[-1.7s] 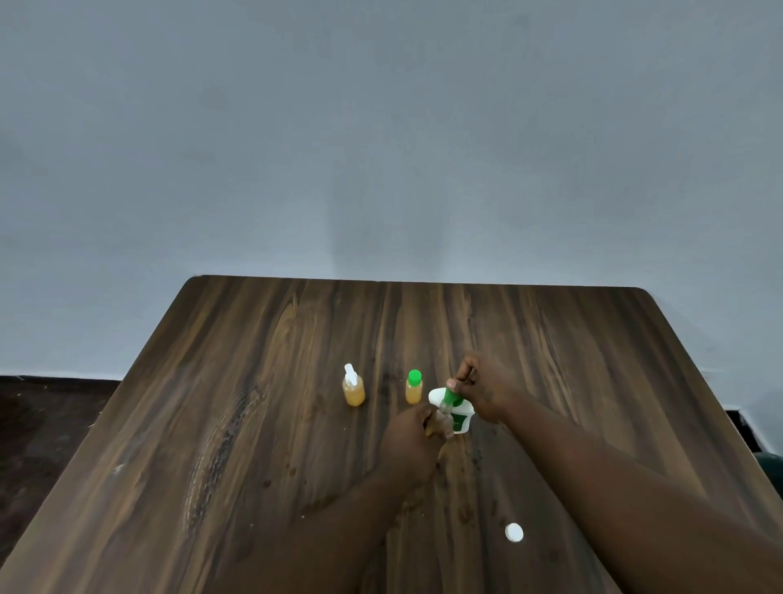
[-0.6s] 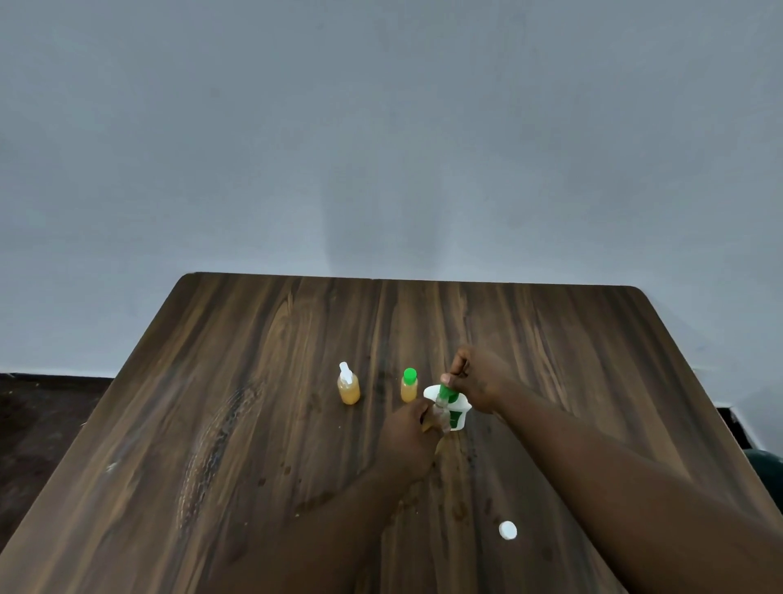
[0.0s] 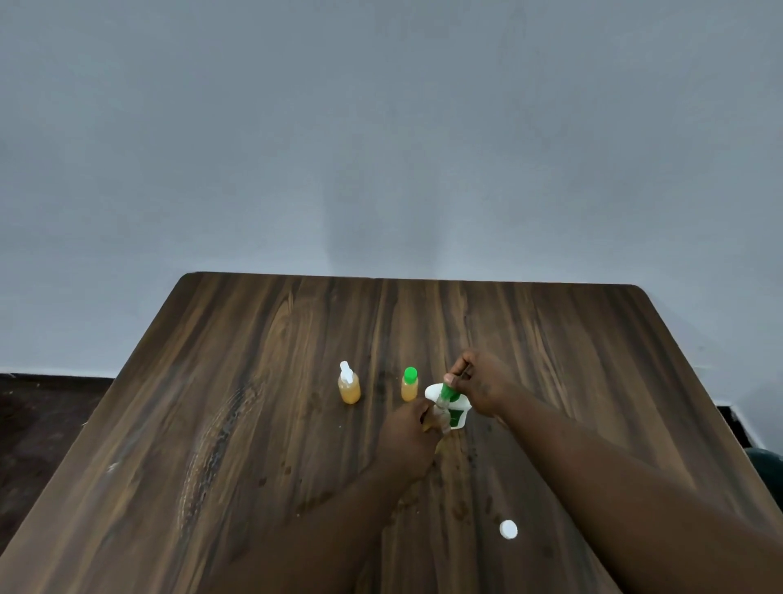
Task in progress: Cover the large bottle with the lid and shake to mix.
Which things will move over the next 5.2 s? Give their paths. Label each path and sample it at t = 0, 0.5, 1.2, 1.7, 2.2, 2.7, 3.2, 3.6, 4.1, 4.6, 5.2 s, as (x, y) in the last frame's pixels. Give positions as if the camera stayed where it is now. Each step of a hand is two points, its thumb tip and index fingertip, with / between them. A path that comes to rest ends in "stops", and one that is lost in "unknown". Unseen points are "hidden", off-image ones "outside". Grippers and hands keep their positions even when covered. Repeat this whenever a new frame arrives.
left hand: (440, 424)/(441, 425) (440, 420)/(441, 421) (439, 426)/(444, 427) (442, 427)/(444, 428) (440, 423)/(440, 426) (441, 421)/(445, 416) (440, 428)/(440, 416) (440, 426)/(436, 408) (444, 422)/(437, 410) stops
right hand: (445, 380)/(454, 382) (444, 376)/(454, 378) (445, 377)/(454, 379) (445, 377)/(456, 380) (446, 379)/(457, 381) (433, 364)/(427, 382) (434, 371)/(422, 388) (438, 371)/(427, 388) (441, 361)/(428, 383) (441, 367)/(434, 383) (439, 369)/(437, 370)

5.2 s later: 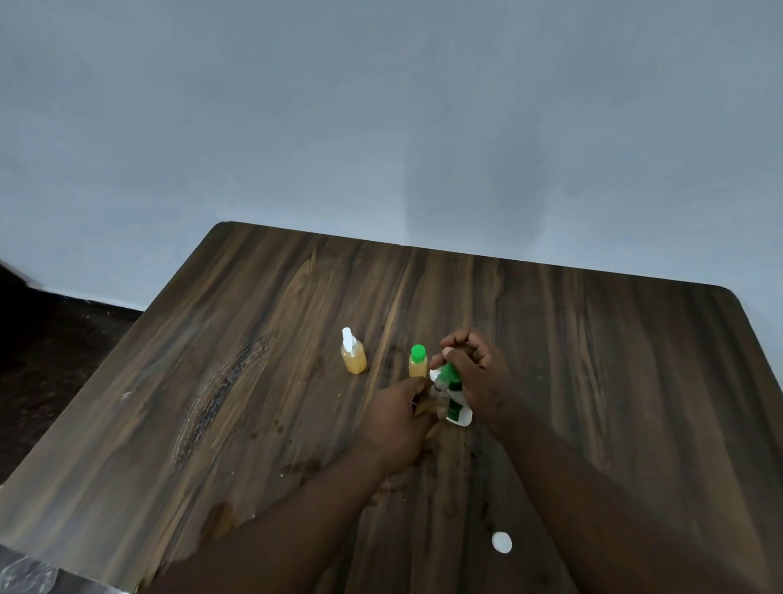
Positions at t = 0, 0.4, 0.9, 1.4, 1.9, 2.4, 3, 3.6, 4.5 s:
right hand: (447, 351)/(444, 352) (421, 310)/(432, 333) (434, 329)/(439, 349) (434, 325)/(439, 344) (436, 333)/(442, 352) (437, 333)/(445, 350) (439, 332)/(445, 348) (436, 332)/(443, 343) (436, 328)/(445, 337)

